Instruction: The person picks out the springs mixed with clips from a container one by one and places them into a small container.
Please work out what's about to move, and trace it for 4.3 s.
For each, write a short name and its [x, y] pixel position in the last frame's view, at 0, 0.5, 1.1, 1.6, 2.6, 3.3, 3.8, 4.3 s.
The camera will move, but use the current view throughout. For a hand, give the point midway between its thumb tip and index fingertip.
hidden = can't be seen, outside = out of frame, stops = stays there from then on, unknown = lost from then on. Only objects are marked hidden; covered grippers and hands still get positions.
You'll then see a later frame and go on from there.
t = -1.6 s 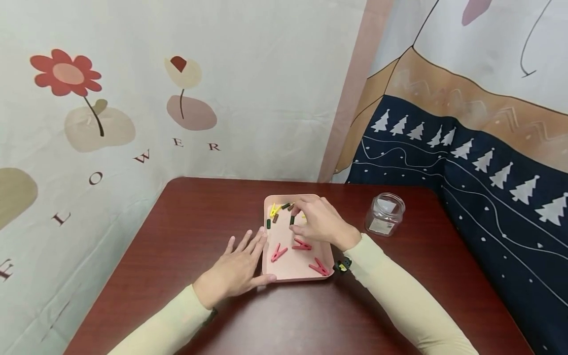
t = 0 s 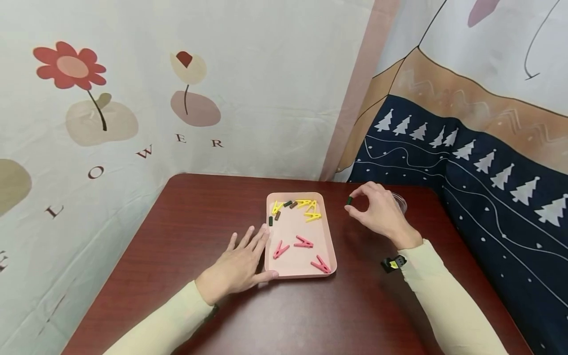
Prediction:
small dark green spring: [350, 201] [363, 196] [386, 195] [390, 198] hidden hidden hidden hidden
right hand: [342, 203] [358, 199] [380, 198] [384, 201] [384, 200] [376, 198] [358, 197] [328, 201]

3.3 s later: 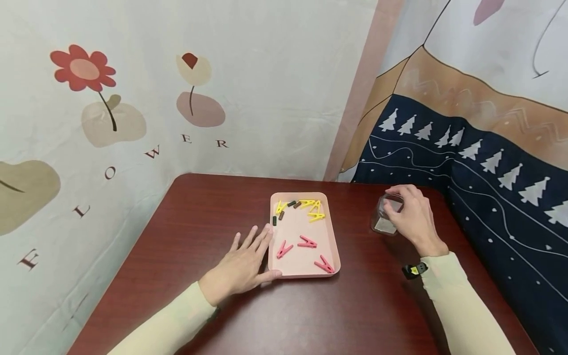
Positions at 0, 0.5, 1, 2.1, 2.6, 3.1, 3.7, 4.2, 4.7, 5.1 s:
right hand: [380, 198] [361, 197] [331, 201] [292, 207] [283, 210] [277, 215] stops

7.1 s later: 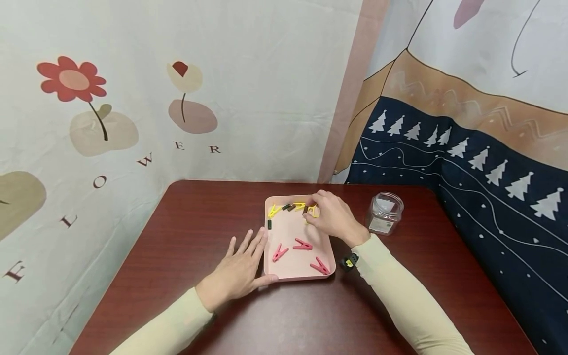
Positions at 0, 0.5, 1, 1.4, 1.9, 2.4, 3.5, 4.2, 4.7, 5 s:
small brown spring: [305, 209] [315, 207] [328, 204] [338, 201] [352, 198] [366, 196] [381, 197] hidden hidden hidden
right hand: [298, 213] [309, 211] [322, 207] [332, 204] [347, 200] [361, 198] [377, 201] stops

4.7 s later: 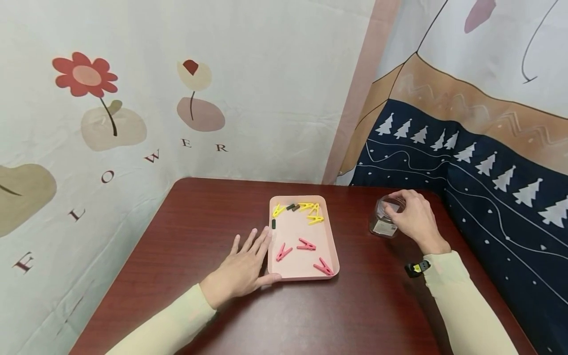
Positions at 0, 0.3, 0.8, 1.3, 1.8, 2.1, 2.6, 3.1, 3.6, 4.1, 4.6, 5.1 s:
right hand: [382, 203] [382, 202] [371, 202] [348, 204] [322, 207] [312, 208] [298, 209] [286, 209] [280, 211] stops

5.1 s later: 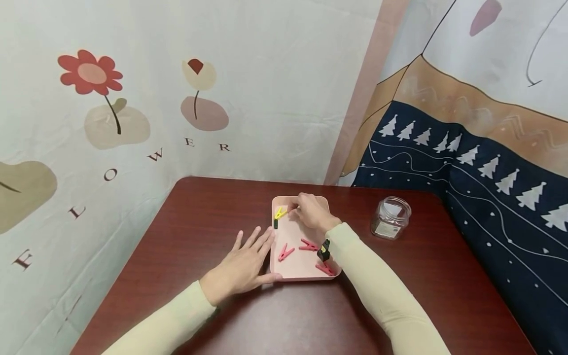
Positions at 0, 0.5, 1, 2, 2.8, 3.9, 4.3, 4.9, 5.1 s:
small dark green spring: [296, 207] [296, 205] [302, 209] [321, 217] [349, 211] [388, 202] [391, 202] [393, 203] hidden
right hand: [282, 215] [284, 210] [291, 211] [311, 220] [342, 214] [382, 204] [385, 204] stops

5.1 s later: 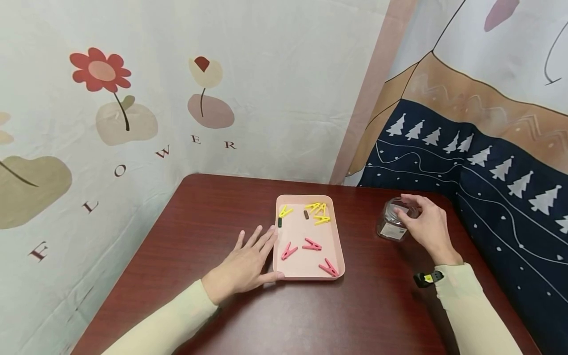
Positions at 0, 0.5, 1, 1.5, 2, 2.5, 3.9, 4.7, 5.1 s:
right hand: [392, 203] [392, 203] [390, 201] [370, 197] [336, 205] [313, 211] [298, 218] stops

